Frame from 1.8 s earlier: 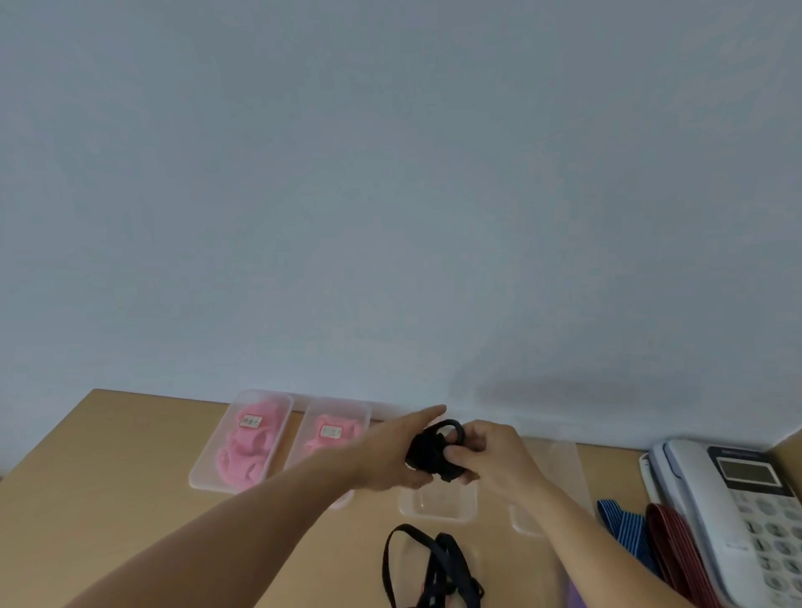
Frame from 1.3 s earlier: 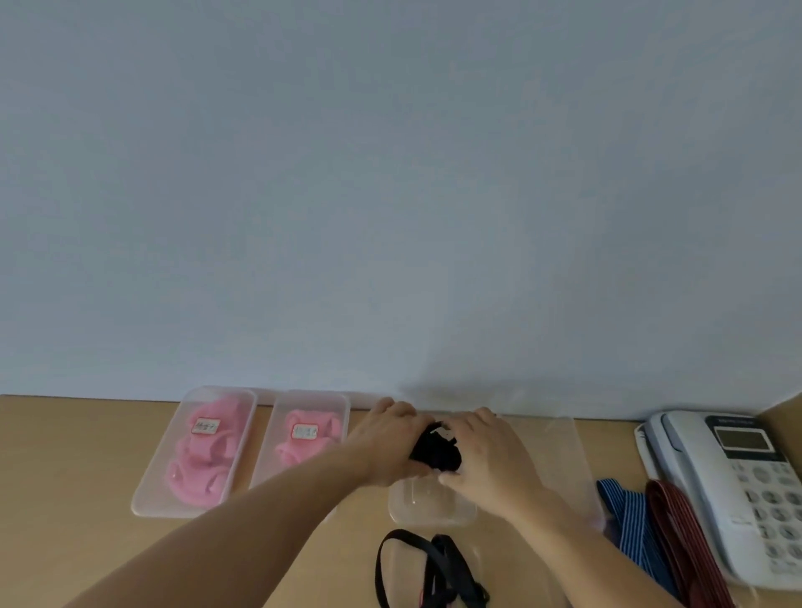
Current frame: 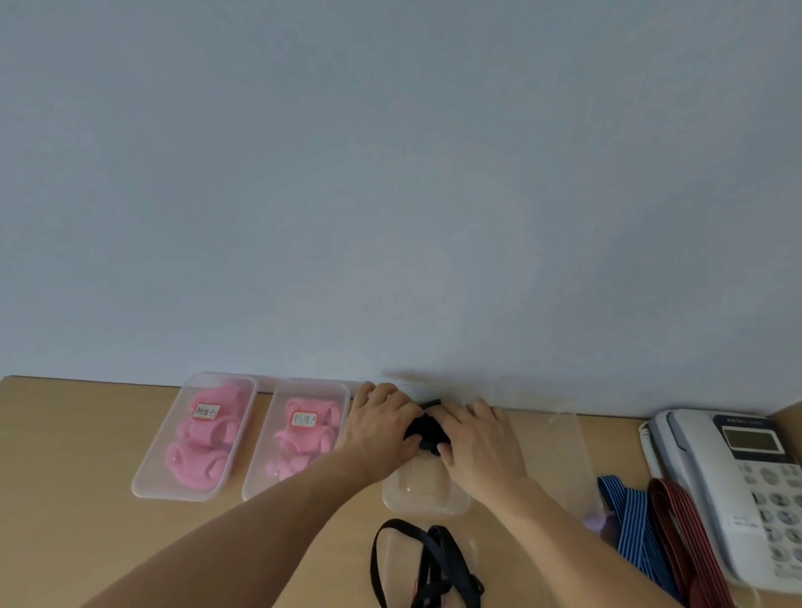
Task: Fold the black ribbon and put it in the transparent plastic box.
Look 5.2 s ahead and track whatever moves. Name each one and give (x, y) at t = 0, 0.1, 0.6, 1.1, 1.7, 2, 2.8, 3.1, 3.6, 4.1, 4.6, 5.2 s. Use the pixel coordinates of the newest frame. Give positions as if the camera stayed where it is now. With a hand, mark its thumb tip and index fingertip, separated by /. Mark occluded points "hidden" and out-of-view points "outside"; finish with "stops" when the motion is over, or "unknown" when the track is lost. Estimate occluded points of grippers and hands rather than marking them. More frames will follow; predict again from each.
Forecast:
black ribbon with hooks: (429, 570) (429, 570) (429, 570) outside outside outside outside outside outside outside outside outside
left hand: (416, 449)/(415, 425) (416, 436)/(417, 409) (401, 480)/(414, 447) outside/(441, 576) outside (410, 557)/(452, 547) outside outside outside outside outside outside/(356, 596)
right hand: (443, 463)/(441, 428) (441, 451)/(438, 421) (440, 512)/(444, 509) outside outside outside outside outside/(424, 564) outside outside outside outside

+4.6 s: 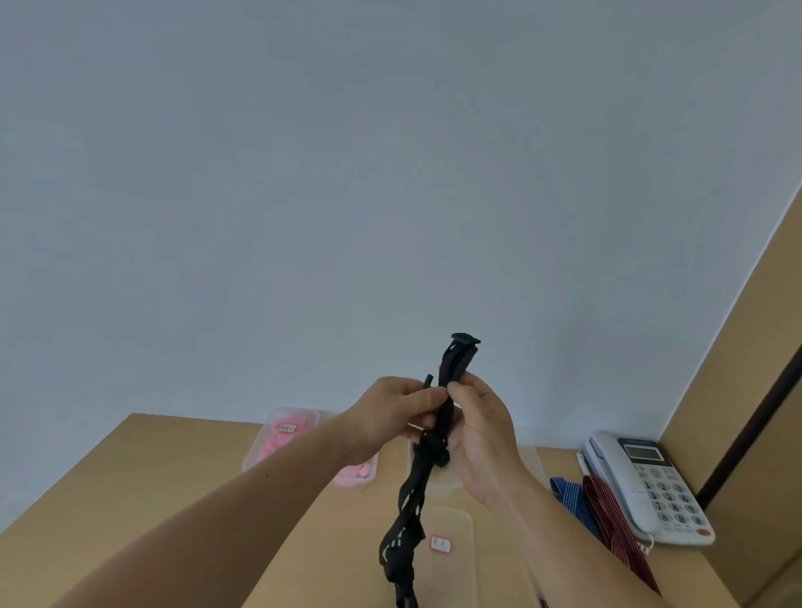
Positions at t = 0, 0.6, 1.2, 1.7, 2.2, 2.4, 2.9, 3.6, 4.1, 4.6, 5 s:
black ribbon with hooks: (426, 461) (447, 480) (451, 466) (460, 466) (446, 458) (448, 447) (454, 479) (459, 450) (460, 453) stops
left hand: (447, 390)/(445, 418) (421, 386)/(426, 393) (426, 385)/(436, 370) (421, 379)/(429, 389) (413, 406)/(423, 355) (429, 376)/(441, 401) (428, 399)/(439, 374) (430, 402)/(442, 383) (420, 407)/(445, 367) (440, 395)/(449, 388) (435, 408)/(451, 384)
right hand: (445, 386)/(432, 386) (434, 400)/(419, 420) (443, 387)/(434, 396) (435, 395)/(426, 418) (445, 380)/(429, 399) (440, 379)/(429, 407) (438, 401)/(425, 413) (440, 394)/(433, 420) (453, 391)/(435, 415) (448, 396)/(449, 427) (457, 381)/(436, 406)

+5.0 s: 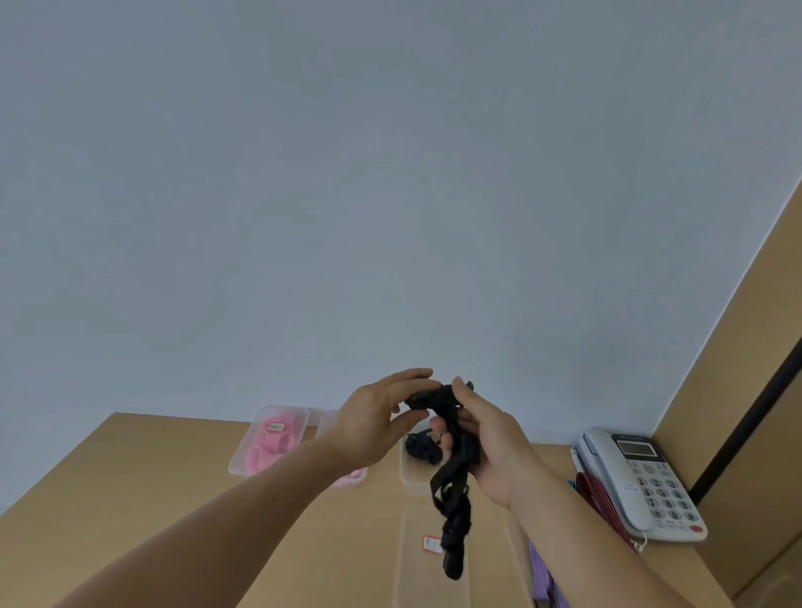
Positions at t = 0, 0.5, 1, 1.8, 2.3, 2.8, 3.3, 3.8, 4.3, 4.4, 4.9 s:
black ribbon with hooks: (455, 461) (445, 435) (438, 451) (452, 446) (444, 416) (444, 412) (448, 426) (444, 427) (428, 405) (423, 399) (410, 388)
left hand: (427, 409)/(444, 385) (425, 381)/(442, 399) (420, 404)/(438, 376) (418, 411)/(430, 383) (417, 375)/(432, 405) (419, 395)/(429, 373) (428, 424)/(449, 381) (428, 434)/(438, 409) (418, 425)/(416, 384) (416, 420)/(413, 378) (398, 412)/(396, 375)
right hand: (450, 381)/(427, 407) (439, 390)/(426, 397) (445, 377)/(422, 409) (447, 382)/(429, 423) (452, 377)/(437, 396) (448, 390)/(420, 394) (443, 382)/(422, 403) (424, 391)/(411, 401) (412, 398)/(420, 422) (415, 405)/(417, 421) (432, 390)/(415, 402)

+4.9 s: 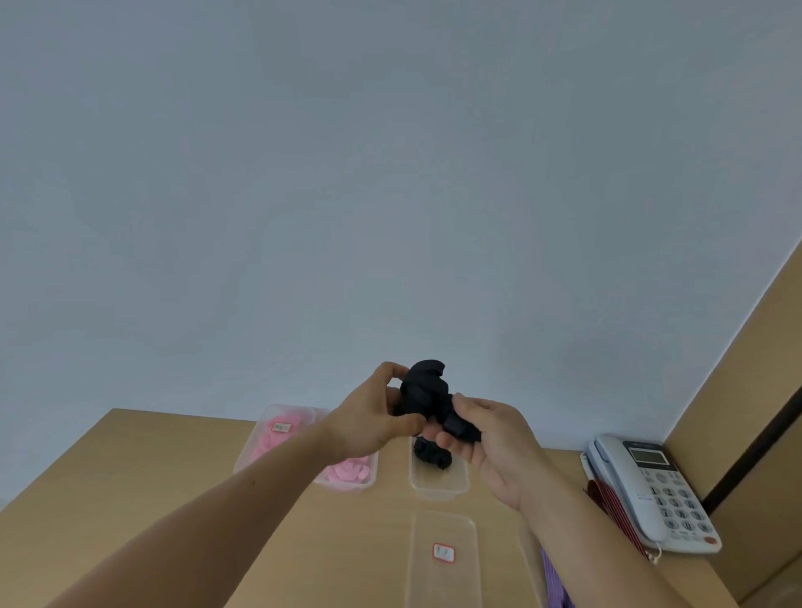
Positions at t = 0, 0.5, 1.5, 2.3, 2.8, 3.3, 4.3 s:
black ribbon with hooks: (431, 396) (425, 387) (426, 386) (442, 393) (437, 394) (437, 380) (435, 392)
left hand: (420, 422)/(416, 382) (420, 404)/(427, 406) (404, 390)/(422, 398) (423, 393)/(429, 399) (424, 386)/(432, 395) (417, 369)/(431, 387) (422, 380)/(437, 390)
right hand: (455, 400)/(436, 411) (471, 380)/(465, 383) (457, 397)/(458, 396) (478, 395)/(485, 431) (462, 419)/(462, 404) (468, 400)/(474, 389) (471, 422)/(453, 416)

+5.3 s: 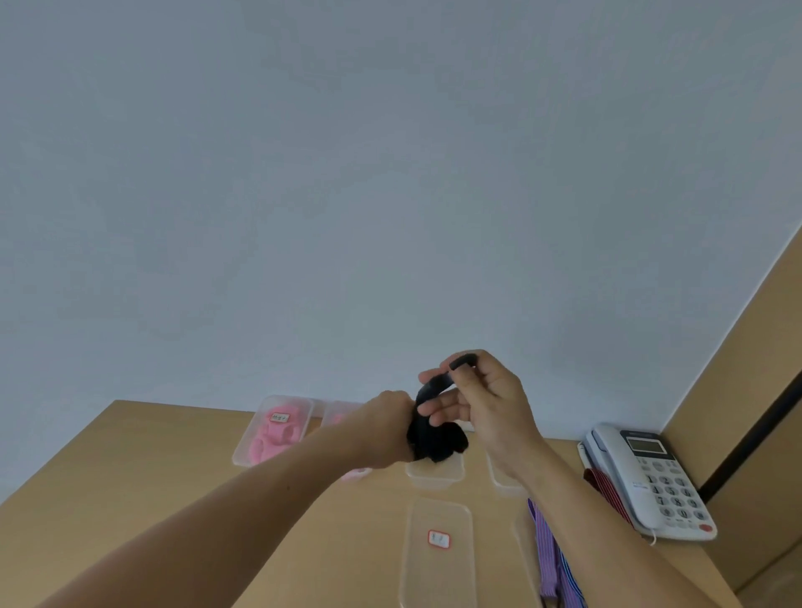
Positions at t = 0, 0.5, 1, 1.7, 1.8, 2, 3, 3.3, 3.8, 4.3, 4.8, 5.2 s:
black ribbon with hooks: (435, 420) (468, 396) (427, 371) (430, 416) (430, 428) (436, 441) (433, 466) (431, 473) (426, 473) (431, 465) stops
left hand: (422, 441)/(408, 434) (450, 425)/(445, 347) (411, 390)/(413, 365) (421, 430)/(417, 397) (420, 441)/(421, 422) (428, 444)/(423, 444) (430, 463)/(418, 461) (426, 466)/(423, 460) (431, 465)/(428, 443) (425, 464)/(424, 437) (411, 486)/(419, 465) (403, 511)/(409, 498)
right hand: (460, 362)/(448, 372) (482, 400)/(476, 399) (454, 380)/(449, 392) (425, 403)/(438, 409) (421, 415)/(430, 424) (432, 420)/(434, 436) (429, 438)/(445, 445) (427, 439)/(439, 440) (428, 442)/(438, 448) (456, 457)/(459, 454) (424, 551)/(473, 547) (430, 553)/(477, 555)

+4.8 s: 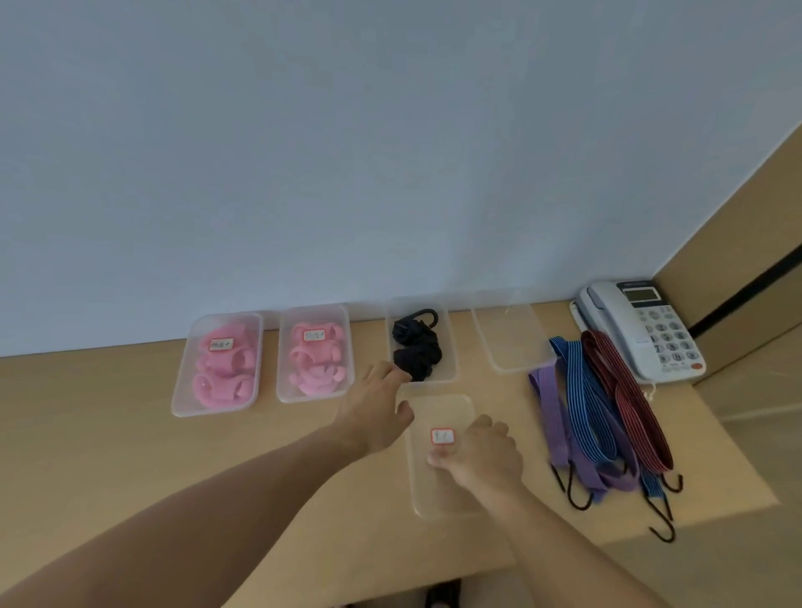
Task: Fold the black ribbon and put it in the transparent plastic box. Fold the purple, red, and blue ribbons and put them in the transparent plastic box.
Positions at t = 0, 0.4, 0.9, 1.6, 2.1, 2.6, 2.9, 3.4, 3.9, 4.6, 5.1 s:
transparent plastic lid with label: (446, 454) (447, 457) (450, 373) (420, 344) (423, 352) (420, 350) (421, 352) (419, 350) (416, 346) stops
left hand: (406, 397)/(409, 369) (400, 424)/(403, 405) (385, 338)/(387, 354) (386, 326)/(384, 327) (392, 342)/(382, 327) (434, 332)/(415, 321) (443, 341)/(419, 306) (442, 339)/(419, 303) (434, 340)/(415, 309) (421, 331)/(397, 304) (416, 320)/(393, 294)
right hand: (428, 454)/(478, 435) (436, 455)/(483, 442) (476, 355)/(472, 368) (439, 322)/(448, 335) (439, 326)/(443, 322) (444, 328)/(441, 321) (451, 325)/(444, 328) (444, 315)/(432, 299) (449, 344)/(445, 309) (434, 327)/(432, 302) (430, 323)/(430, 295)

